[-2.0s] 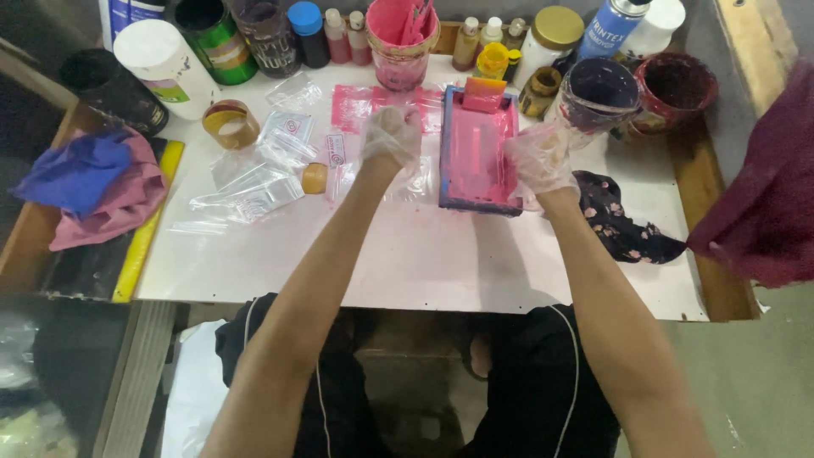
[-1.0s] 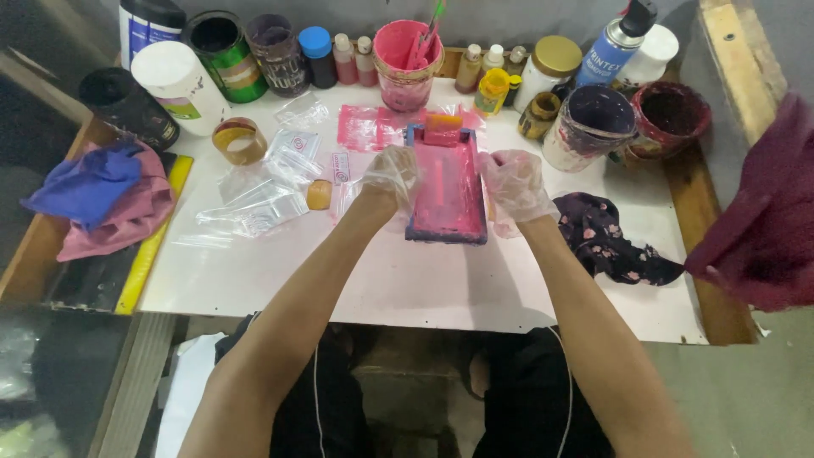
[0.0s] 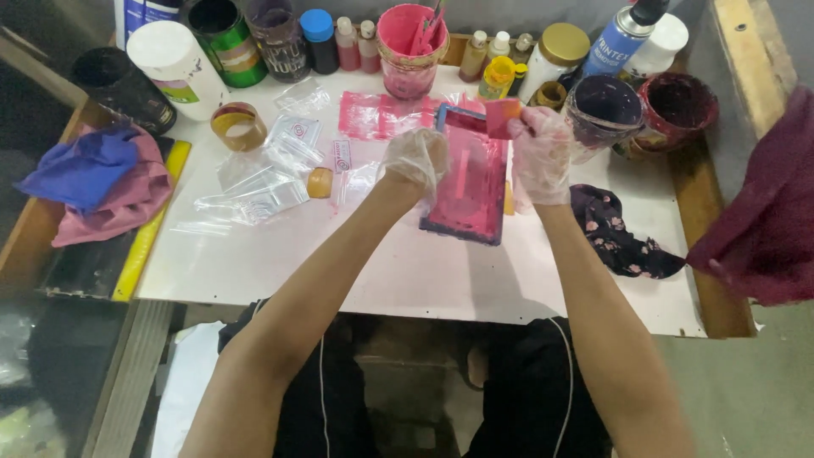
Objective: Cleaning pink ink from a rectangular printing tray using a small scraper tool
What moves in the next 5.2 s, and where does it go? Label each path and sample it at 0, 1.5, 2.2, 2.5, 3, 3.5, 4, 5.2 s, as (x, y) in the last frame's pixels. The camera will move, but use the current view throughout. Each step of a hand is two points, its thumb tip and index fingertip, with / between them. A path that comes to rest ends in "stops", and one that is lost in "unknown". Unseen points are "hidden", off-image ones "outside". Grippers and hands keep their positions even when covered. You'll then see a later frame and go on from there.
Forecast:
blue rectangular printing tray with pink ink: (467, 176) (442, 186) stops
small orange ink-stained scraper: (502, 118) (456, 156) (455, 155) stops
left hand: (443, 152)/(430, 162) (421, 175)/(410, 168) (406, 184)/(399, 173) (404, 185)/(399, 176) (403, 179)/(400, 180) (415, 174)/(408, 171) (415, 176)/(401, 168) (412, 183)/(405, 163)
right hand: (510, 121)/(510, 116) (459, 155)/(459, 147) (457, 152)/(456, 145) (457, 152)/(456, 146) (456, 154)/(456, 148) (453, 157)/(455, 151) (453, 157)/(453, 150) (448, 158)/(446, 152)

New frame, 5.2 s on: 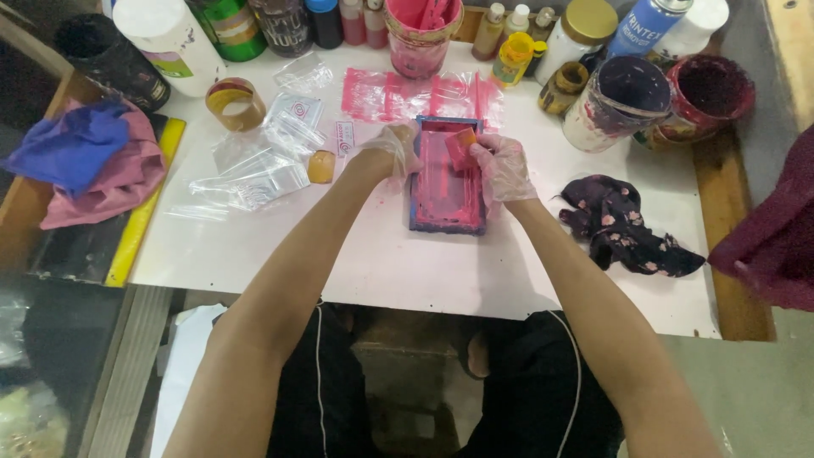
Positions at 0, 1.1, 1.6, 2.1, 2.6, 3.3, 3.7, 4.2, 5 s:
small orange ink-stained scraper: (460, 146) (451, 126) (443, 162) (443, 204) (437, 145) (444, 201) (442, 136) (432, 171) (436, 147)
left hand: (418, 171)/(412, 149) (413, 189)/(423, 148) (415, 185)/(413, 152) (413, 195)/(411, 145) (413, 186)/(416, 135) (409, 192)/(418, 129) (420, 176)/(414, 148) (420, 181)/(413, 149) (421, 187)/(414, 148)
right hand: (459, 146)/(457, 139) (458, 125)/(456, 124) (446, 164)/(450, 163) (442, 207)/(445, 198) (440, 147)/(447, 148) (449, 211)/(453, 200) (445, 147)/(452, 140) (437, 176)/(439, 174) (436, 147)/(440, 146)

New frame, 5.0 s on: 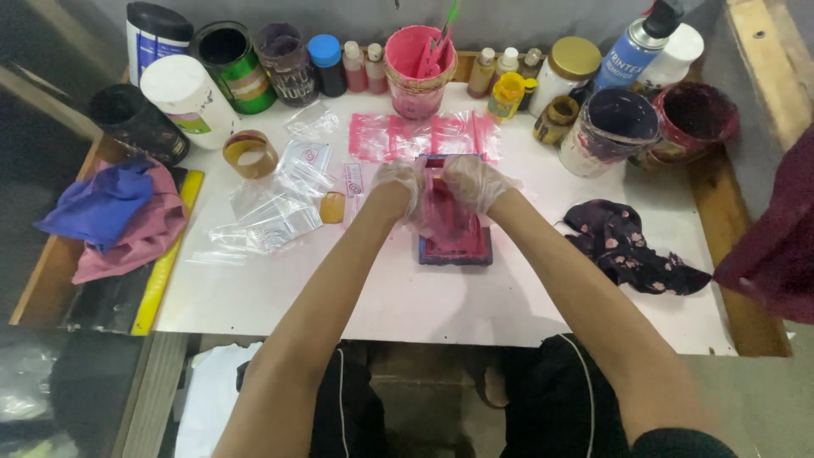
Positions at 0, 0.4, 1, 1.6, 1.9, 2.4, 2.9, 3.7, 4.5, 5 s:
small orange ink-stained scraper: (440, 181) (437, 175) (448, 231) (439, 181) (443, 216) (452, 245) (449, 191) (447, 232) (443, 178) (449, 240)
left hand: (430, 221)/(420, 184) (431, 229)/(421, 160) (426, 211)/(420, 188) (452, 172)/(422, 177) (443, 195)/(422, 168) (450, 167)/(421, 174) (431, 186)/(422, 172) (440, 202)/(422, 164) (429, 186)/(418, 173) (423, 228)/(422, 162)
right hand: (440, 180)/(444, 179) (436, 181)/(443, 182) (456, 232)/(455, 230) (440, 186)/(443, 185) (447, 212)/(448, 205) (452, 254)/(453, 254) (447, 196)/(453, 187) (453, 226)/(454, 231) (446, 179)/(451, 173) (450, 242)/(455, 241)

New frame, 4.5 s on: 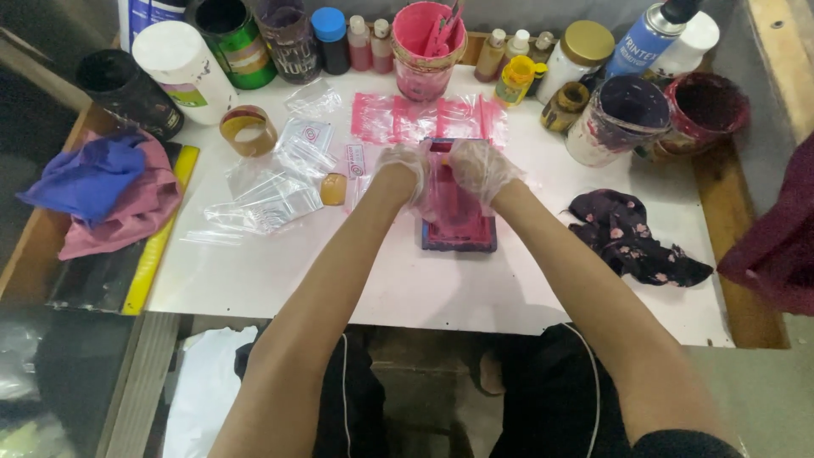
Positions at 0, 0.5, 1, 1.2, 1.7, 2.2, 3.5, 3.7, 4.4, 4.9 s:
small orange ink-stained scraper: (446, 164) (452, 227) (469, 183) (456, 164) (445, 192) (455, 231) (451, 229) (451, 226) (449, 156) (451, 216)
left hand: (436, 169)/(424, 156) (428, 213)/(428, 145) (447, 159)/(425, 161) (440, 161)/(421, 161) (438, 189)/(424, 166) (436, 180)/(427, 166) (430, 197)/(423, 167) (432, 199)/(424, 165) (420, 212)/(430, 144) (437, 179)/(426, 156)
right hand: (450, 165)/(455, 159) (453, 229)/(458, 228) (474, 188)/(465, 179) (461, 168)/(458, 159) (448, 196)/(446, 190) (466, 237)/(462, 227) (458, 238)/(463, 237) (462, 224)/(458, 221) (453, 161)/(460, 156) (455, 219)/(456, 217)

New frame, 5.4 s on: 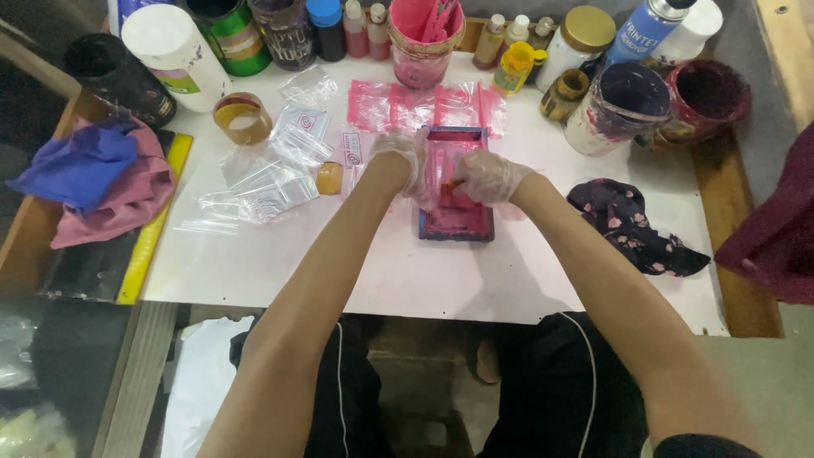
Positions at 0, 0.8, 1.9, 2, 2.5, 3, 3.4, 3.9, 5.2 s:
blue rectangular printing tray with pink ink: (455, 183) (453, 185) (453, 185) (453, 180) (450, 185) (453, 184) (452, 181) (453, 182) (510, 147)
small orange ink-stained scraper: (453, 192) (439, 156) (452, 137) (443, 134) (443, 135) (448, 134) (441, 128) (444, 128) (512, 87)
left hand: (444, 162)/(424, 139) (437, 192)/(425, 127) (423, 196)/(429, 135) (422, 197)/(431, 128) (418, 194)/(426, 140) (421, 207)/(420, 145) (419, 203)/(421, 145) (401, 164)/(397, 163) (403, 181)/(404, 177)
right hand: (451, 199)/(456, 190) (442, 156)/(447, 159) (457, 139)/(460, 138) (452, 133)/(456, 132) (476, 92)/(477, 86) (467, 141)/(467, 131) (450, 118)/(467, 114) (501, 136)/(497, 138) (574, 136)/(571, 138)

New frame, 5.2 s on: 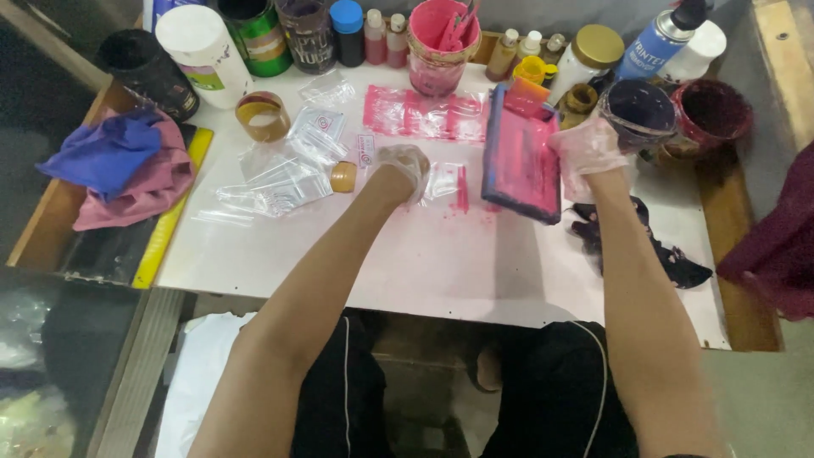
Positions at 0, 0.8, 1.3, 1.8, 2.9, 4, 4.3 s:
blue rectangular printing tray with pink ink: (523, 155) (511, 157) (438, 173) (408, 191) (412, 183) stops
small orange ink-stained scraper: (527, 98) (515, 97) (430, 116) (400, 139) (409, 130) stops
left hand: (420, 183)/(420, 180) (401, 140)/(395, 146) (414, 148)/(396, 160) (388, 178)/(368, 179) (397, 171)/(386, 161) (390, 175)/(377, 163) (399, 177)/(384, 155)
right hand: (585, 147)/(582, 149) (570, 151)/(570, 155) (482, 145)/(484, 149) (440, 161)/(448, 168) (452, 153)/(456, 161) stops

